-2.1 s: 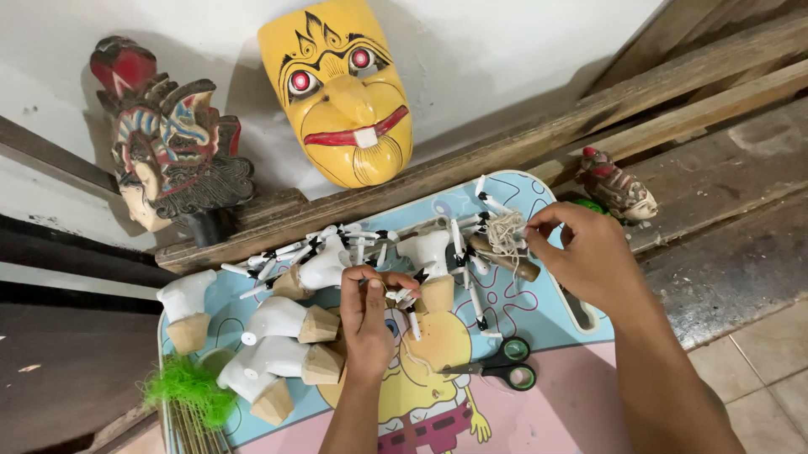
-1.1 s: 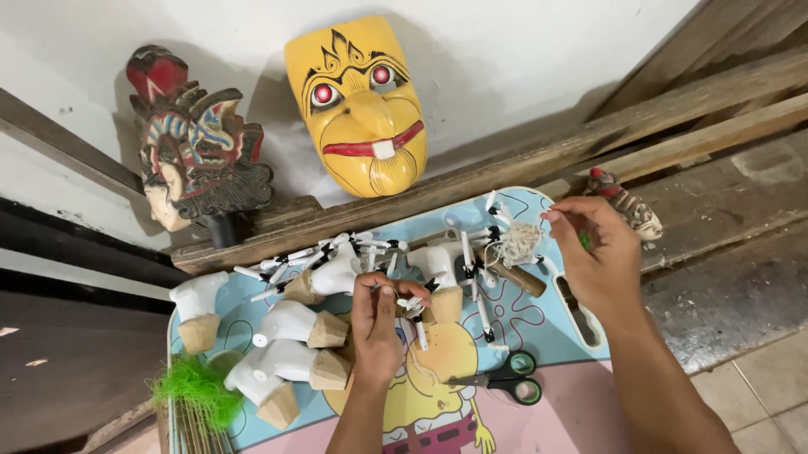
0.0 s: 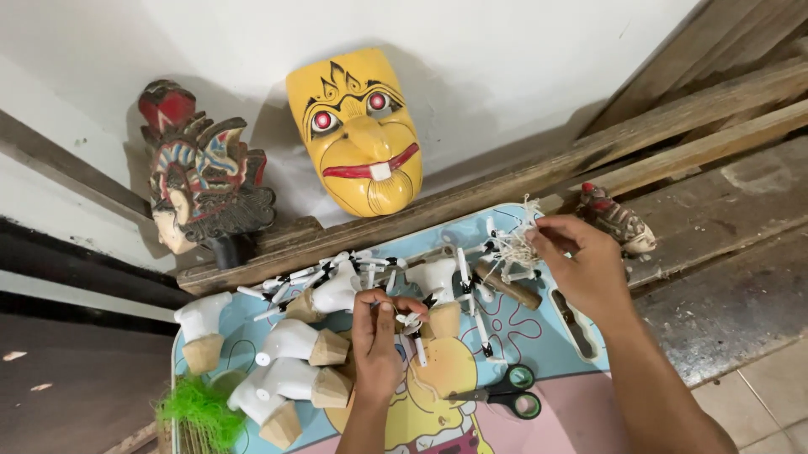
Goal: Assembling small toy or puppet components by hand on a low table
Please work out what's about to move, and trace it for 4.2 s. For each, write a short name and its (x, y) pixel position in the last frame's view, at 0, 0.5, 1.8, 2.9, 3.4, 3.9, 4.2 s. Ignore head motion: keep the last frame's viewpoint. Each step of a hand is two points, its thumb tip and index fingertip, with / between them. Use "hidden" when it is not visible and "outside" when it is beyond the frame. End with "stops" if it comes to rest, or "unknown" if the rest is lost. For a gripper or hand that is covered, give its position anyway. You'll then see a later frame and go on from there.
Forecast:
right hand: (532, 239)/(533, 227) (529, 237)/(528, 227) (547, 231)/(548, 222) (540, 235)/(530, 222) (519, 239)/(522, 228) (520, 235)/(522, 230) (527, 233)/(525, 230)

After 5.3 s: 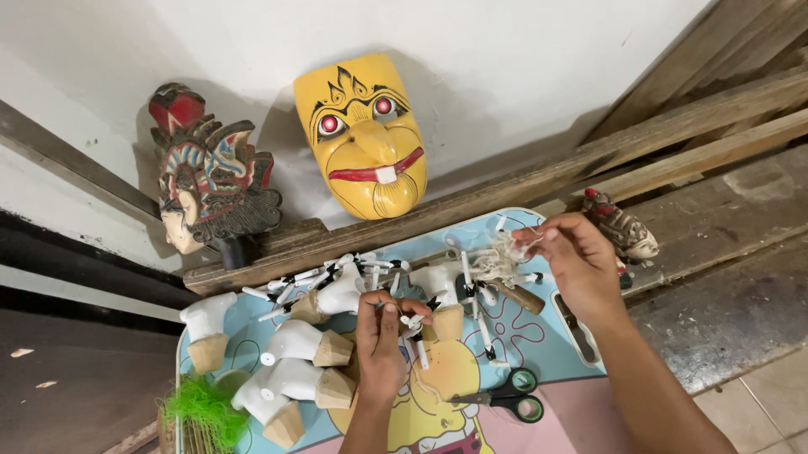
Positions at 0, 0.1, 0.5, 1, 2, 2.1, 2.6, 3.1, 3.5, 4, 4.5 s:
tangled bundle of cream string: (497, 259) (494, 261) (495, 242) (494, 254) (493, 254) (493, 254) (501, 253) (489, 252) stops
single strand of cream string: hidden hidden hidden hidden (555, 269) (557, 271) (575, 266) (571, 309) (549, 250) (514, 286) (508, 275)
right hand: (549, 235)/(540, 233) (537, 240)/(529, 237) (530, 276)/(523, 276) (552, 268)/(519, 259) (573, 299)/(495, 243) (577, 302)/(494, 243) (560, 278)/(513, 247) (619, 325)/(517, 237) (531, 260)/(518, 257) (521, 296)/(484, 295) (497, 286)/(486, 275)

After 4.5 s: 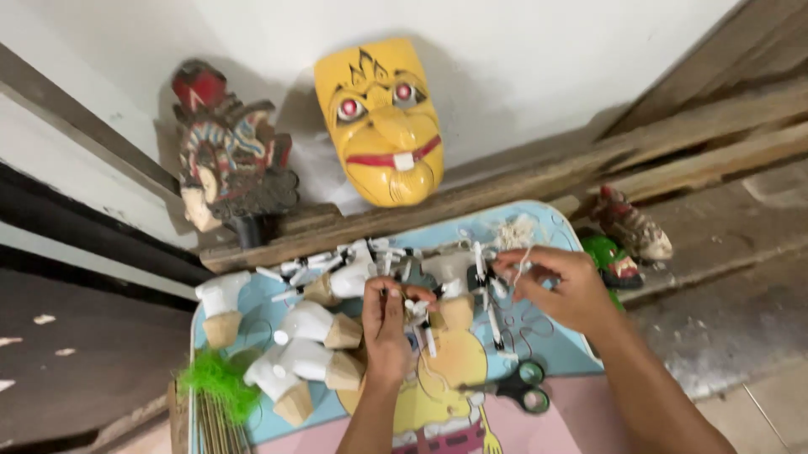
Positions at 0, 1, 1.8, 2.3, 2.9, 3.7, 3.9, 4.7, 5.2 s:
tangled bundle of cream string: (514, 235) (514, 235) (514, 235) (514, 235) (514, 235) (514, 235) (514, 235) (504, 260) (491, 276)
single strand of cream string: (521, 266) (519, 258) (576, 255) (573, 240) (570, 220) (564, 236) hidden hidden hidden
right hand: (509, 277)/(499, 266) (502, 305)/(504, 246) (599, 281)/(527, 244) (571, 251)/(543, 233) (557, 244)/(587, 189) (556, 267)/(535, 266) (555, 256)/(538, 239) (535, 244)/(537, 244) (510, 277)/(514, 276)

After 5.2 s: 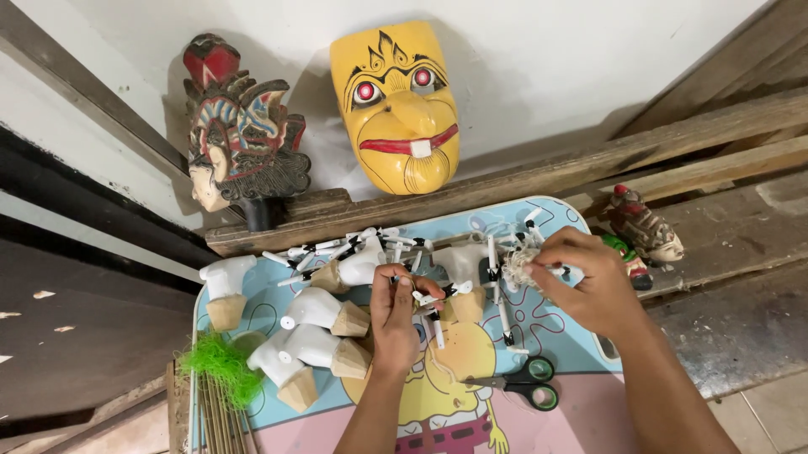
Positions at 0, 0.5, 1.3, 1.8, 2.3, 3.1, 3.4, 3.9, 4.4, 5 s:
tangled bundle of cream string: (521, 265) (516, 269) (524, 254) (521, 255) (519, 240) (521, 256) stops
right hand: (526, 270)/(531, 270) (523, 270)/(525, 264) (540, 248)/(533, 250) (538, 257)/(534, 259) (542, 252)/(538, 258) (538, 250)/(542, 253) (545, 249)/(544, 254) (553, 243)/(549, 251) (549, 246)/(550, 260) (546, 249)/(551, 251)

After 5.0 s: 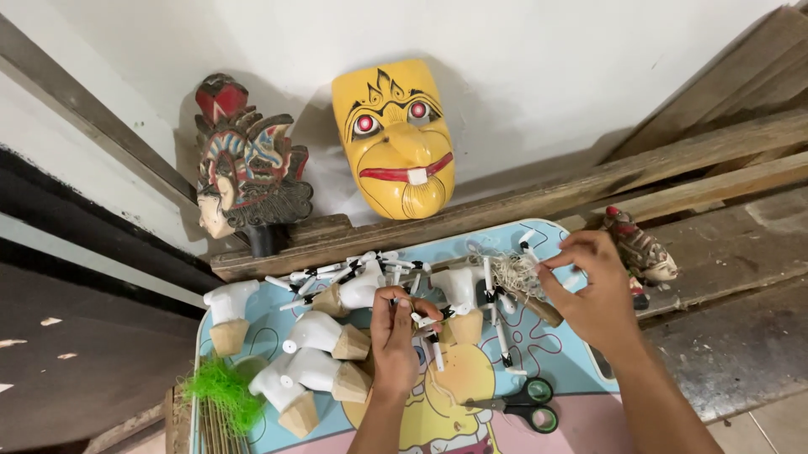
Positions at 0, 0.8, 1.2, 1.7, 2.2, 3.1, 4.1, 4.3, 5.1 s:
tangled bundle of cream string: (515, 274) (512, 276) (513, 276) (528, 272) (531, 275) (520, 281) (513, 300) stops
right hand: (541, 270)/(545, 272) (537, 279)/(530, 269) (536, 283)/(529, 275) (555, 278)/(550, 275) (555, 283)/(541, 275) (550, 297)/(538, 291) (542, 309)/(528, 306) (540, 314)/(530, 312) (545, 324)/(516, 308)

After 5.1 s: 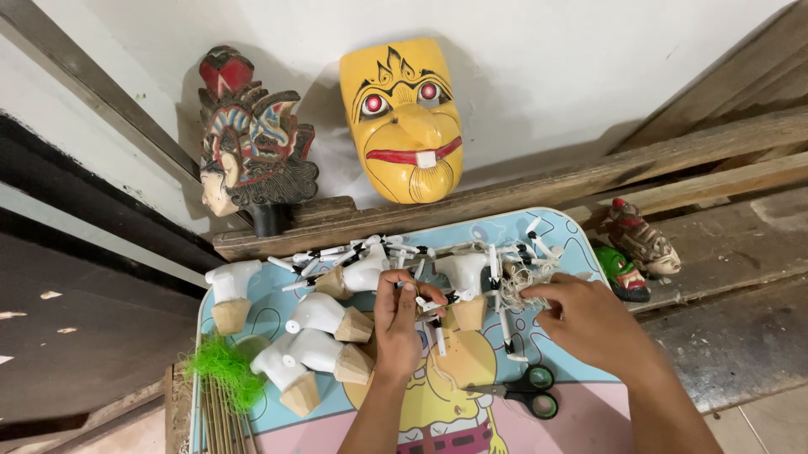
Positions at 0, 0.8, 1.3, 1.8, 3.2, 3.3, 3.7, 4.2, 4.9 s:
right hand: (550, 313)/(521, 296) (562, 322)/(545, 309) (557, 312)/(559, 336) (536, 298)/(537, 308) (526, 322)/(542, 329) (528, 322)/(543, 327) (537, 328)/(549, 334) (534, 296)/(538, 305) (544, 280)/(542, 290)

